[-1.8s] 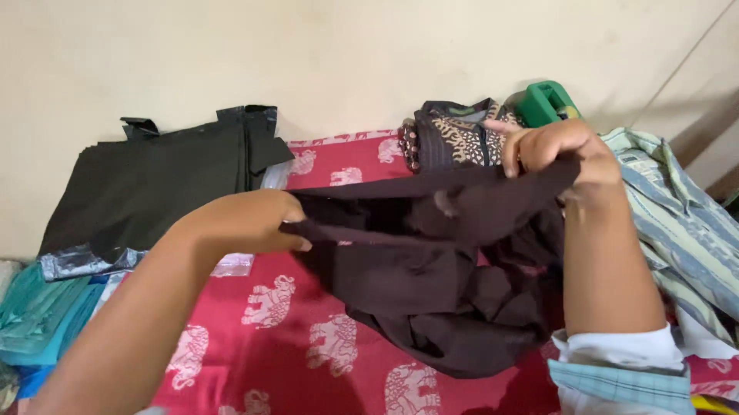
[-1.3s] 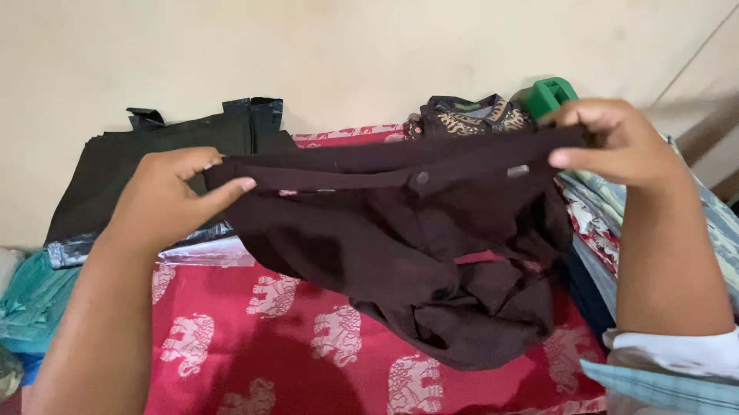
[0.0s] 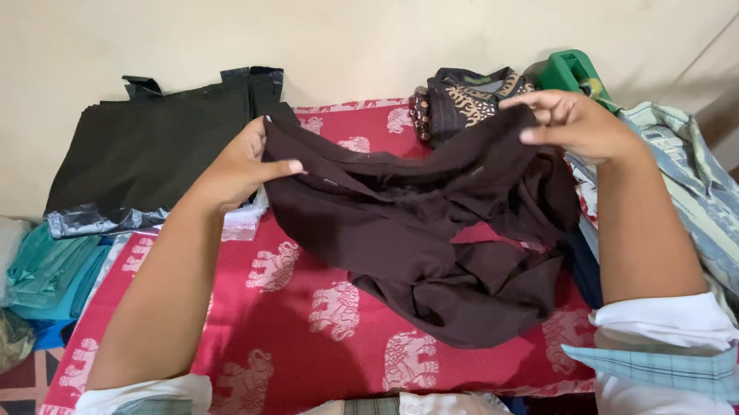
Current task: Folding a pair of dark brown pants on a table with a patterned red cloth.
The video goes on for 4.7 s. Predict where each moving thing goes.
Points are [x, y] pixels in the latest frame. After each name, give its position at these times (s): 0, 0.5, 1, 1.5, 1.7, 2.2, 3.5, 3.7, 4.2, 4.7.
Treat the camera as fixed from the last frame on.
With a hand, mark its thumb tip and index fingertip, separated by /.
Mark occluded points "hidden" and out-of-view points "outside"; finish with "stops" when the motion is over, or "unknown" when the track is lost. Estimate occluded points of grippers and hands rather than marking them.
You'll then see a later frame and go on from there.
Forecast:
dark brown pants: [421, 236] [426, 233] [417, 220] [420, 231] [422, 234] [375, 224] [338, 219] [337, 218] [338, 212] [364, 211]
left hand: [293, 172]/[294, 130] [238, 158]/[254, 160] [330, 107]/[331, 120] [381, 150]/[349, 80] [367, 156]/[377, 123] [119, 82]/[96, 66] [73, 194]/[69, 188] [77, 199]/[76, 190] [82, 200]/[82, 197] [132, 191]/[111, 143]
right hand: [525, 140]/[503, 107] [563, 138]/[549, 108] [412, 86]/[419, 74] [389, 136]/[386, 109] [380, 153]/[360, 109] [430, 202]/[428, 165] [483, 126]/[493, 111] [469, 140]/[471, 124] [592, 96]/[596, 77] [605, 129]/[595, 82]

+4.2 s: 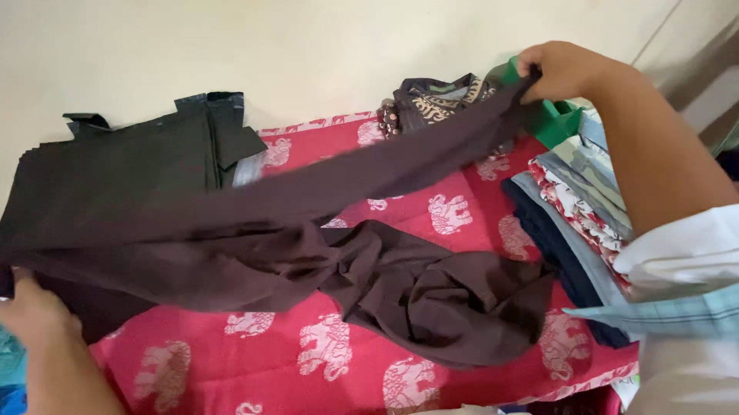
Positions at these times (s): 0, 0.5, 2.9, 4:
dark brown pants: [303, 242] [330, 237] [303, 232] [314, 235]
left hand: [13, 267]/[14, 263] [72, 249]/[41, 201] [30, 205]/[31, 203] [21, 216]/[42, 207]
right hand: [530, 102]/[531, 84] [546, 131]/[531, 88] [568, 32]/[557, 20] [622, 53]/[627, 41]

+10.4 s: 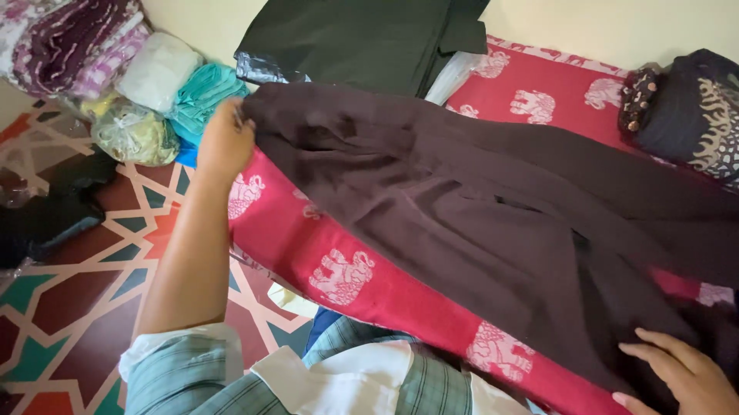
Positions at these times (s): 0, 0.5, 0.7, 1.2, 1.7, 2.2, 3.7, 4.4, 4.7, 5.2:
dark brown pants: [514, 202] [512, 209] [514, 216] [514, 224] [554, 241] [571, 259] [640, 247] stops
left hand: [245, 126]/[242, 101] [228, 155]/[227, 144] [236, 175]/[233, 155] [333, 220]/[341, 192] [433, 303]/[465, 303] [421, 319]/[442, 310] outside outside outside outside
right hand: [619, 405]/[627, 351] [691, 403]/[682, 368] unknown

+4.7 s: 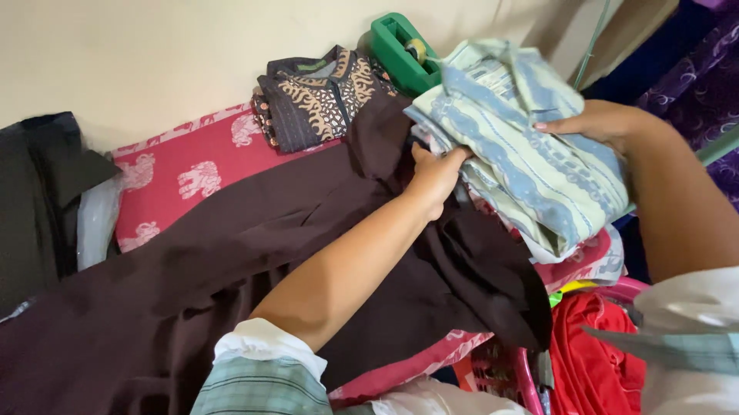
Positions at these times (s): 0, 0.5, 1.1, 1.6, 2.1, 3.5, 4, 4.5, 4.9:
dark brown pants: [260, 254] [260, 254] [260, 254] [234, 303] [235, 307] [202, 341] [60, 384] [46, 409] [55, 397]
stack of folded clothes topped by a blue-green striped shirt: [525, 144] [515, 143] [233, 258] stops
left hand: [465, 152]/[426, 146] [448, 175]/[413, 149] [158, 300]/[148, 259] [45, 386]/[39, 357] outside outside/[214, 384] [284, 393]/[250, 356] [269, 411]/[262, 391] [258, 412]/[252, 409]
right hand: [543, 131]/[547, 118] [547, 133]/[569, 106] [401, 174]/[363, 158] [408, 114]/[402, 101] [486, 170]/[466, 147] unknown

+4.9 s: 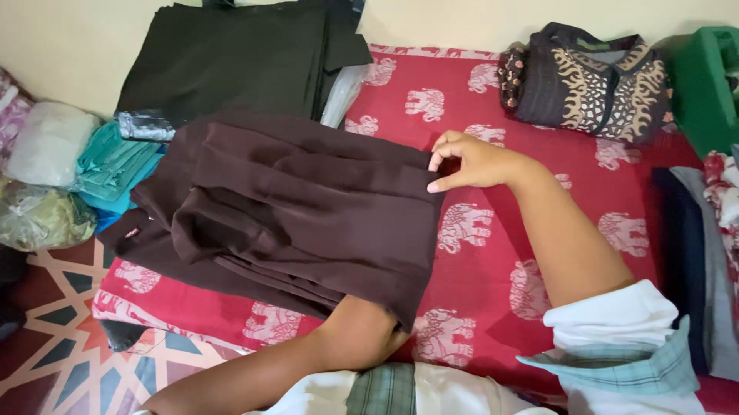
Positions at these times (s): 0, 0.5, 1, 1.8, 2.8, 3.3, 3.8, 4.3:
dark brown pants: [294, 213] [299, 212] [377, 205] [492, 222] [485, 224] [494, 225] [475, 229] [472, 237]
left hand: [403, 330]/[395, 323] [407, 337]/[401, 325] [513, 315]/[503, 309] [585, 402]/[595, 383] [341, 226]/[357, 223] [350, 222]/[356, 222] [334, 238]/[350, 226] [351, 269]/[362, 240]
right hand: [436, 188]/[439, 176] [452, 144]/[452, 146] [534, 102]/[524, 93] [629, 138]/[625, 135] [426, 282]/[414, 249] [436, 258]/[421, 216] [551, 178]/[555, 159] [546, 190]/[552, 166]

